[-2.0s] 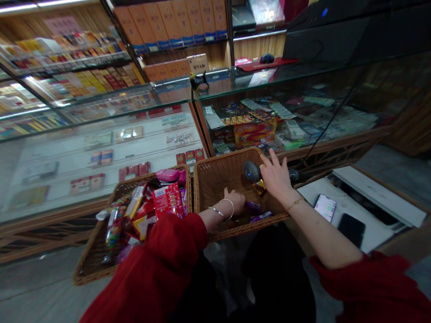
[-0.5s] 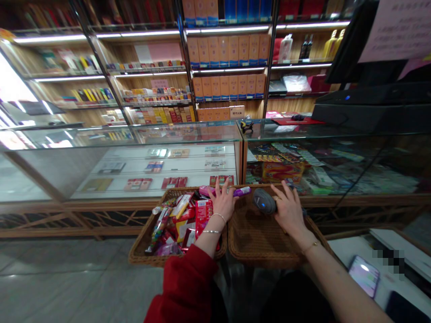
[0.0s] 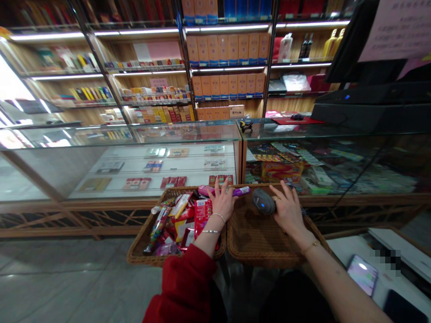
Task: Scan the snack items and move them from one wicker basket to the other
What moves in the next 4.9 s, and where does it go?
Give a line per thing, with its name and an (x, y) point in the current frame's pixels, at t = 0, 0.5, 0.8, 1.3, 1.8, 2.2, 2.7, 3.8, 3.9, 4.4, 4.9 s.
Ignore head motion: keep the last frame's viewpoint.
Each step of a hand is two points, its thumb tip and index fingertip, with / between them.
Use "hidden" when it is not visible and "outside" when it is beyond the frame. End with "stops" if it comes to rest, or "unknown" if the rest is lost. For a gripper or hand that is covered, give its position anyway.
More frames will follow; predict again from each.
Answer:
gray handheld barcode scanner: (265, 202) (265, 201) (265, 202) (266, 200) (267, 198) (259, 199) (253, 201) (257, 204) (257, 204) (267, 203) (280, 204)
purple candy stick pack: (237, 192) (238, 191) (237, 192) (237, 192) (238, 190) (227, 192) (202, 202) hidden hidden (171, 235) (171, 235)
left hand: (235, 197)/(234, 191) (235, 197)/(234, 192) (235, 197)/(235, 191) (236, 198)/(235, 191) (235, 196)/(235, 188) (223, 199)/(224, 190) (191, 209)/(195, 199) unknown
right hand: (276, 207)/(268, 201) (277, 208)/(268, 201) (278, 209)/(268, 201) (278, 207)/(270, 201) (279, 205)/(270, 198) (270, 205)/(263, 197) (263, 206)/(256, 198) (267, 208)/(260, 199) (268, 209)/(261, 200) (276, 210)/(271, 201) (289, 210)/(284, 202)

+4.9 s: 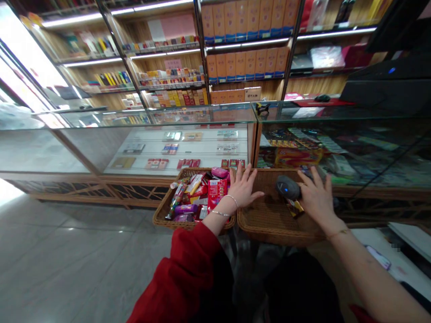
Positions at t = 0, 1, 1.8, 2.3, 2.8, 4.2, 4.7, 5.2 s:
gray handheld barcode scanner: (290, 188) (293, 193) (291, 191) (291, 190) (292, 189) (275, 188) stops
purple candy stick pack: hidden (293, 231) (295, 233) (294, 230) (272, 198) (249, 176) stops
left hand: (264, 194)/(256, 170) (278, 208)/(276, 188) (286, 237)/(282, 234) (286, 232)/(281, 228) (269, 202)/(267, 197) (248, 180)/(247, 176) stops
right hand: (299, 194)/(294, 186) (303, 191)/(299, 191) (301, 190)/(297, 190) (301, 190)/(296, 189) (303, 189)/(298, 186) (287, 196)/(278, 188) stops

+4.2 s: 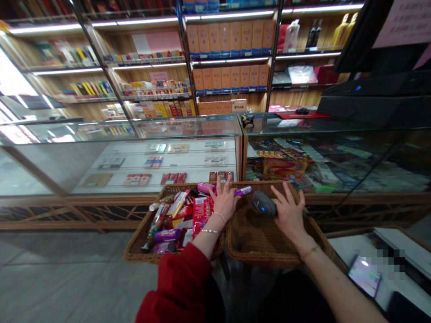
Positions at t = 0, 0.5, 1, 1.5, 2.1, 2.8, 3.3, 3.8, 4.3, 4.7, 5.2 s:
gray handheld barcode scanner: (266, 205) (266, 205) (266, 205) (267, 203) (269, 201) (261, 199) (252, 200) (247, 198) (248, 198) (251, 199) (260, 198)
purple candy stick pack: (239, 192) (240, 192) (240, 194) (239, 193) (240, 192) (231, 195) (213, 199) (197, 208) (197, 250) stops
left hand: (238, 197)/(237, 191) (238, 197)/(237, 192) (238, 197)/(237, 192) (238, 198)/(237, 192) (238, 197)/(237, 191) (228, 200)/(227, 193) (209, 205)/(210, 198) (192, 214)/(194, 207) (193, 214)/(186, 198) (205, 210)/(197, 192) (230, 207)/(220, 187)
right hand: (279, 213)/(270, 204) (280, 214)/(270, 204) (280, 214)/(270, 205) (281, 211)/(272, 202) (281, 208)/(273, 198) (275, 207)/(266, 197) (265, 205)/(256, 195) (260, 205)/(251, 195) (260, 205)/(252, 195) (264, 205)/(255, 195) (273, 204)/(265, 196)

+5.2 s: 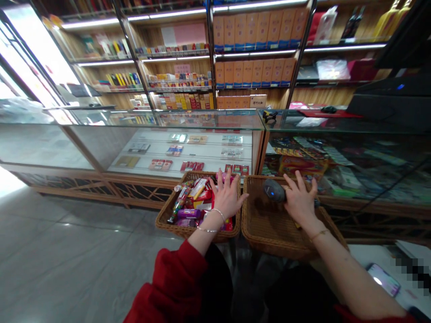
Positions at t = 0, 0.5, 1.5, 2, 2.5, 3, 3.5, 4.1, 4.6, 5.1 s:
gray handheld barcode scanner: (275, 190) (285, 196) (288, 203) (289, 202) (289, 201) (288, 197) (288, 190) (283, 192) stops
yellow candy stick pack: hidden hidden (276, 241) (279, 242) (281, 239) (270, 205) (258, 189) (252, 185) (259, 179) (259, 179)
left hand: (246, 194)/(238, 175) (268, 200)/(261, 180) unknown
right hand: (288, 197)/(281, 189) (298, 200)/(291, 193) (298, 201)/(295, 201) (299, 202)/(296, 201) (299, 200)/(295, 200) (300, 201)/(296, 195) (299, 197)/(293, 189) (295, 200)/(287, 190) stops

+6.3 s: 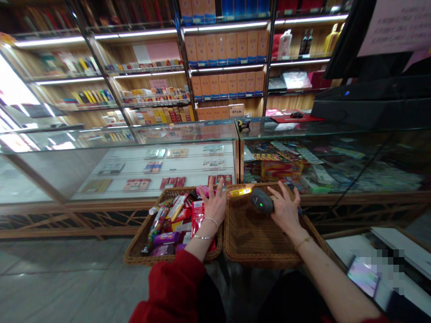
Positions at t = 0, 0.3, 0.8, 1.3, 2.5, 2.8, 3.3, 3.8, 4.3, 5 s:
gray handheld barcode scanner: (263, 200) (263, 201) (266, 198) (266, 197) (247, 196) (247, 197) (249, 197) (253, 197) (269, 197) (291, 199)
yellow candy stick pack: (240, 191) (240, 192) (239, 191) (240, 189) (205, 201) (199, 213) (184, 238) stops
left hand: (226, 197)/(229, 191) (227, 197)/(228, 192) (226, 197)/(228, 191) (225, 197)/(227, 190) (188, 215)/(190, 209) (192, 220)/(182, 208) (200, 217)/(188, 202) (208, 213)/(194, 194) (238, 206)/(226, 182) (274, 213)/(260, 186)
right hand: (274, 206)/(267, 200) (275, 206)/(267, 200) (276, 204)/(269, 197) (277, 203)/(270, 196) (257, 202)/(252, 196) (257, 202)/(252, 197) (260, 202)/(255, 197) (263, 203)/(258, 197) (280, 202)/(275, 196) (305, 206)/(297, 199)

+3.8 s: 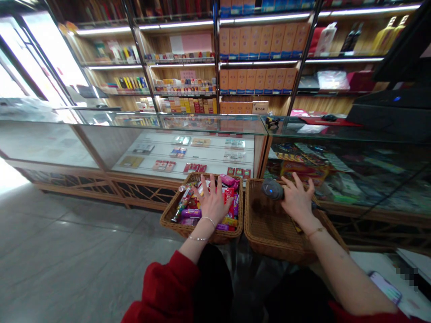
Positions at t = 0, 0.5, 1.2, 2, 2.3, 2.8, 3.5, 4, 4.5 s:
gray handheld barcode scanner: (274, 189) (290, 192) (313, 198) (318, 191) (318, 189) (317, 190) (320, 191) (308, 188) (289, 187)
brown and gold snack packet: (298, 227) (298, 227) (298, 227) (298, 227) (298, 227) (284, 222) (282, 218) (279, 194) (264, 182)
left hand: (230, 196)/(219, 178) (259, 195)/(249, 171) (292, 209)/(280, 182) (292, 216)/(298, 204) (293, 209)/(297, 207) (283, 211)/(288, 215) (280, 207)/(280, 208) (272, 200)/(275, 186) (257, 193)/(258, 176)
right hand: (284, 196)/(279, 190) (301, 198)/(296, 192) (328, 207)/(319, 199) (330, 199)/(324, 193) (329, 197)/(323, 191) (328, 196)/(322, 191) (330, 199)/(324, 194) (320, 196)/(314, 188) (300, 194)/(295, 187)

